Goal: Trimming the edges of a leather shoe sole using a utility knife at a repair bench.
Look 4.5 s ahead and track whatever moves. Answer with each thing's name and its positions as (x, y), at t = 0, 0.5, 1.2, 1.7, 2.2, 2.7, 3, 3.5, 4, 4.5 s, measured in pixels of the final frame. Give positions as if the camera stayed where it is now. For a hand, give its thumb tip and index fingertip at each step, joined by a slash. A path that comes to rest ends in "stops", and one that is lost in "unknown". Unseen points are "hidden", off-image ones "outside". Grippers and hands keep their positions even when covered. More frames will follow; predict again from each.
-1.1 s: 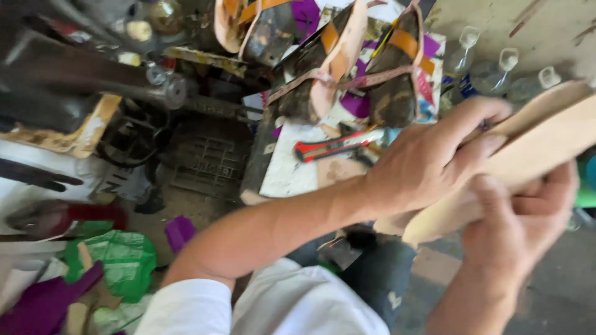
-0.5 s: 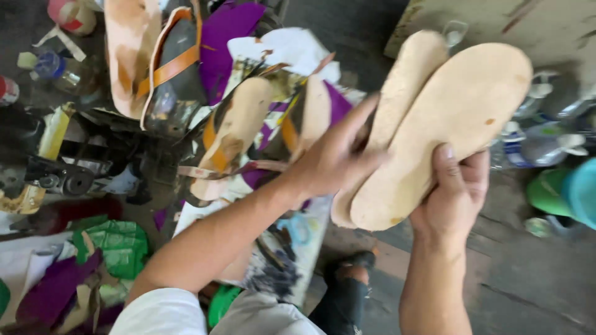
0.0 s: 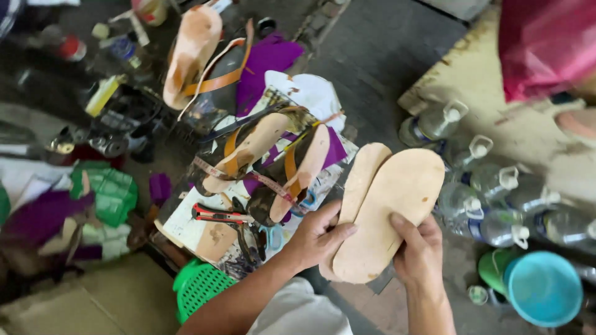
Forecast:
tan leather shoe sole: (389, 214) (368, 101) (351, 18) outside outside outside outside outside stops
tan leather shoe sole: (354, 200) (332, 118) (335, 37) outside outside outside stops
left hand: (354, 225)/(362, 206) (347, 107)/(344, 93) (352, 46)/(350, 48) (318, 11)/(311, 13) outside outside (262, 2)/outside (339, 33)/(342, 40) (349, 24)/(353, 25) (263, 164)/(269, 160)
right hand: (396, 215)/(396, 201) (368, 76)/(365, 74) outside outside outside outside outside outside outside (258, 18)/(267, 21)

